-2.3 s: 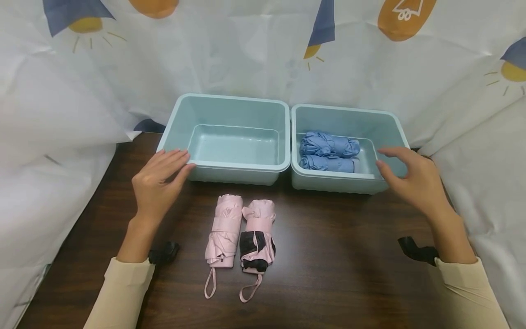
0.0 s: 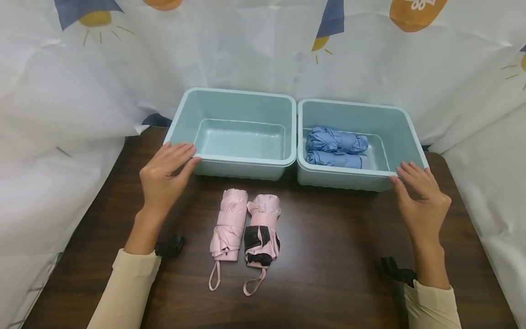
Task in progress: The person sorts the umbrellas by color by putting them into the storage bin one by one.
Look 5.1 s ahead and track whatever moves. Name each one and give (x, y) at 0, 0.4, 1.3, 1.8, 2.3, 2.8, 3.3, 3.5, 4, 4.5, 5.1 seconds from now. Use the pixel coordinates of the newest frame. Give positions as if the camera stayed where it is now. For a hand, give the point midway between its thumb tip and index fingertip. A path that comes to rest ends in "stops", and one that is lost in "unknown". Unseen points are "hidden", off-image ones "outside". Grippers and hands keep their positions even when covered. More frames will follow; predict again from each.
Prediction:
pink folded umbrella: (229, 225) (229, 225) (229, 225) (229, 225) (232, 225) (231, 224) (227, 224) (227, 225) (224, 224) (218, 223) (214, 220)
left hand: (185, 153) (184, 153) (218, 206) (222, 214) (222, 216) (222, 218) (220, 219) (221, 219) (219, 218) (214, 216) (209, 214)

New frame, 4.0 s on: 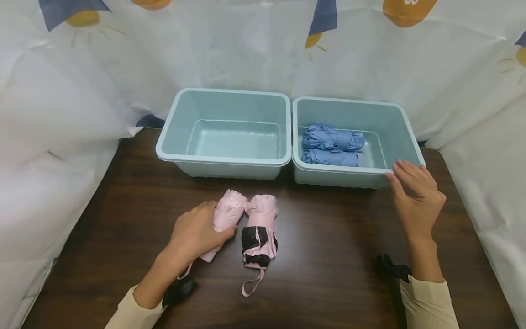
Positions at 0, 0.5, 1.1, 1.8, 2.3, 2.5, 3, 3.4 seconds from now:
pink folded umbrella: (221, 226) (214, 224) (210, 222) (195, 210) (189, 165) (195, 140) (223, 120) (232, 115)
left hand: (216, 220) (211, 217) (205, 216) (196, 209) (187, 165) (192, 140) (220, 123) (228, 118)

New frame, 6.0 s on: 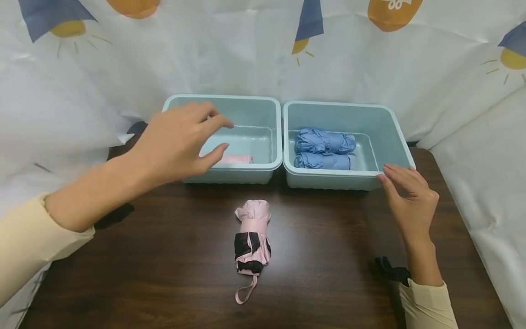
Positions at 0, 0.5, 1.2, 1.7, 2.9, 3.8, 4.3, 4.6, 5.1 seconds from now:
left hand: (217, 136) (229, 166) (241, 210) (244, 218) (249, 237) stops

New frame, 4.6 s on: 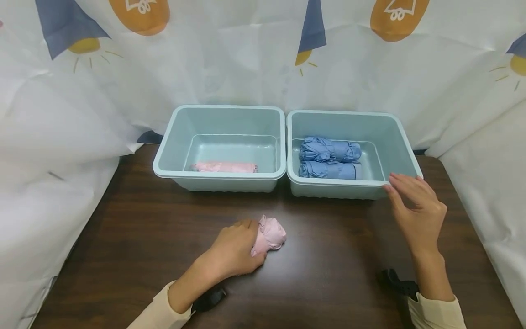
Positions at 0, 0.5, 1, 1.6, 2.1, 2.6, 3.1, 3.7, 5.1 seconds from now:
pink and black folded umbrella: (252, 245) (250, 245) (250, 248) (242, 247) (228, 244) (213, 231) (207, 221) (200, 190) (217, 119)
left hand: (252, 242) (254, 243) (256, 242) (249, 242) (233, 239) (217, 225) (213, 218) (206, 189) (222, 123)

